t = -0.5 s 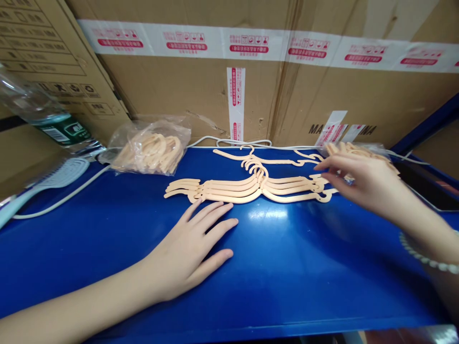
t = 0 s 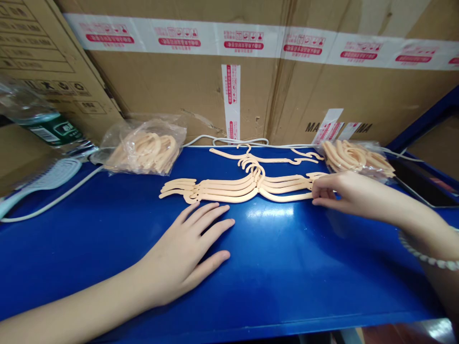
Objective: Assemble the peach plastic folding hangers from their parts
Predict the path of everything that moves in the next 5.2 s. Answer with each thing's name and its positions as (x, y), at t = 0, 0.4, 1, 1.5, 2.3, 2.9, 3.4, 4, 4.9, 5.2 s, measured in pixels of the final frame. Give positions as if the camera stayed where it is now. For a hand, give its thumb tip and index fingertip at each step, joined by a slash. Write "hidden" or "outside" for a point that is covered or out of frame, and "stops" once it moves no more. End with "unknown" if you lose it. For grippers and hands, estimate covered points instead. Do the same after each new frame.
peach folding hanger: (247, 156) (247, 156) (247, 156) (247, 156) (247, 156) (247, 156) (247, 156) (247, 156) (268, 135) (288, 150)
peach hanger end piece: (306, 154) (306, 154) (306, 154) (306, 154) (306, 154) (311, 154) (287, 161) (197, 234) (156, 199) (152, 184)
left hand: (225, 250)/(235, 224) (223, 245)/(231, 219) (224, 245)/(231, 218) (228, 254)/(239, 218) (227, 277)/(249, 249) (228, 283)/(252, 257) (233, 254)/(245, 225) (216, 224)/(214, 228) (202, 204)/(202, 202) (186, 182)/(186, 191)
right hand: (316, 199)/(320, 202) (310, 201)/(308, 203) (271, 209)/(274, 173) (274, 215)/(273, 175) (319, 149)/(310, 148) (311, 156)/(313, 153) (284, 174)/(283, 164) (254, 182)/(254, 181) (313, 153)/(315, 156) (320, 184)/(314, 175)

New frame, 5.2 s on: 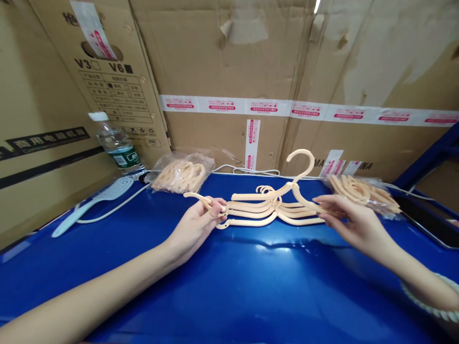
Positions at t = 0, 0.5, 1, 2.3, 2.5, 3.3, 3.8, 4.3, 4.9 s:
peach folding hanger: (277, 215) (277, 215) (277, 215) (277, 215) (277, 215) (273, 208) (268, 198) stops
peach folding hanger: (294, 184) (286, 213) (281, 222) (289, 189) (278, 209) (271, 213) (268, 202) stops
peach hanger end piece: (206, 203) (214, 203) (215, 210) (214, 204) (214, 234) hidden hidden hidden hidden
stack of peach folding hangers: (275, 204) (275, 204) (275, 204) (275, 204) (275, 204) (272, 201) (268, 191) stops
left hand: (223, 203)/(218, 210) (231, 209)/(227, 214) (232, 215)/(224, 221) (249, 273)/(260, 271) (249, 294)/(267, 269) (244, 266)/(258, 240) (245, 238)/(247, 229) (243, 244)/(249, 227) (239, 243)/(246, 227)
right hand: (321, 212)/(316, 205) (321, 220)/(315, 219) (317, 222)/(310, 222) (315, 220)/(307, 212) (312, 231)/(310, 231) (292, 228)/(287, 205) (285, 211)/(283, 193) (299, 229)/(287, 223) (307, 235)/(290, 225)

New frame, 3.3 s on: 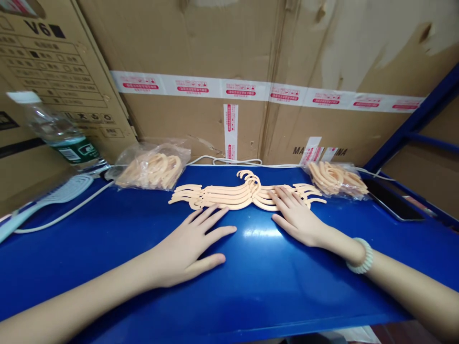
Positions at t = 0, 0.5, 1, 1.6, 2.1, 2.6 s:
peach folding hanger: (252, 197) (249, 186) stops
peach folding hanger: (252, 202) (249, 190) stops
stack of peach folding hangers: (251, 189) (248, 180) stops
left hand: (222, 257)/(236, 230) (223, 230)/(227, 219) (221, 236)/(229, 218) (217, 235)/(226, 218) stops
right hand: (272, 215)/(268, 193) (266, 198)/(265, 181) (278, 215)/(267, 210) (285, 221)/(270, 212) stops

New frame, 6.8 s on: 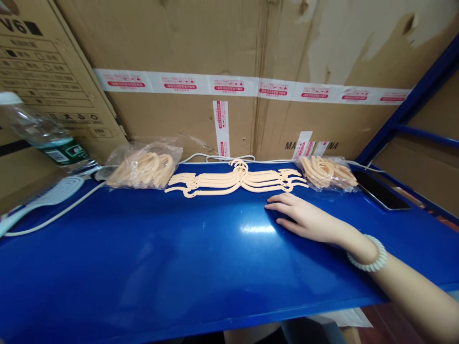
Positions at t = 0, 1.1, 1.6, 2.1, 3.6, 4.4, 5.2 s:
peach folding hanger: (240, 185) (240, 185) (240, 185) (240, 185) (236, 190) (235, 187) (238, 231)
right hand: (277, 218)/(264, 209) (276, 215)/(263, 209) (275, 214)/(263, 209) (281, 196)/(272, 187) (274, 204)/(265, 202) (273, 203)/(269, 187) (259, 205)/(261, 191)

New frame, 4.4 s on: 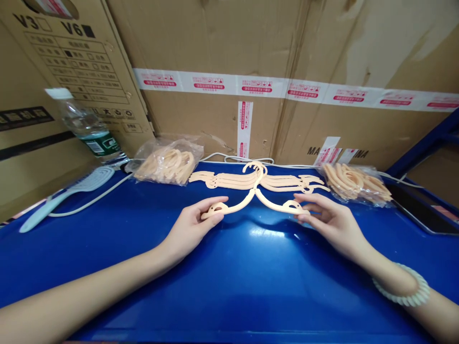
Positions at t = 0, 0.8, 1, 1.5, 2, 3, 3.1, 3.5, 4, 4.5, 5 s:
peach folding hanger: (255, 192) (257, 239) (254, 241) (257, 229) (258, 234) (258, 235) (258, 236) (257, 238) (259, 238) (261, 235) (254, 223)
left hand: (226, 213)/(227, 199) (236, 218)/(223, 189) (239, 221)/(224, 206) (242, 238)/(248, 216) (242, 257)/(255, 213) (239, 260)/(252, 228) (240, 261)/(253, 228) (244, 264)/(255, 227) (244, 254)/(249, 229) (239, 253)/(247, 238) (236, 258)/(250, 233)
right hand: (299, 214)/(294, 196) (286, 216)/(285, 200) (282, 223)/(287, 215) (279, 249)/(260, 227) (279, 258)/(262, 238) (275, 245)/(255, 228) (274, 245)/(256, 228) (275, 242)/(259, 223) (286, 233)/(267, 229) (289, 242)/(271, 242) (285, 247)/(262, 233)

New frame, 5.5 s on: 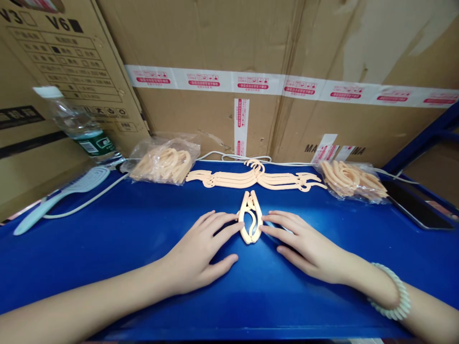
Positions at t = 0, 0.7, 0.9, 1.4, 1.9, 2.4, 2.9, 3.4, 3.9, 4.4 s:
peach folding hanger: (257, 183) (257, 183) (257, 183) (257, 183) (257, 183) (262, 186) (281, 159) (249, 195) (249, 195) (252, 189)
left hand: (232, 252)/(245, 226) (228, 238)/(239, 223) (221, 232)/(234, 221) (221, 227)/(233, 216) (221, 226)/(233, 218) (220, 223)/(231, 217) (215, 203)/(215, 184) (225, 216)/(229, 208) (223, 207)/(218, 203) (222, 207)/(224, 199)
right hand: (280, 246)/(258, 228) (281, 242)/(263, 227) (291, 224)/(276, 211) (294, 210)/(289, 185) (294, 207)/(290, 185) (299, 202)/(297, 205) (311, 190)/(305, 181) (295, 213)/(283, 205) (312, 207)/(294, 197) (293, 205)/(291, 194)

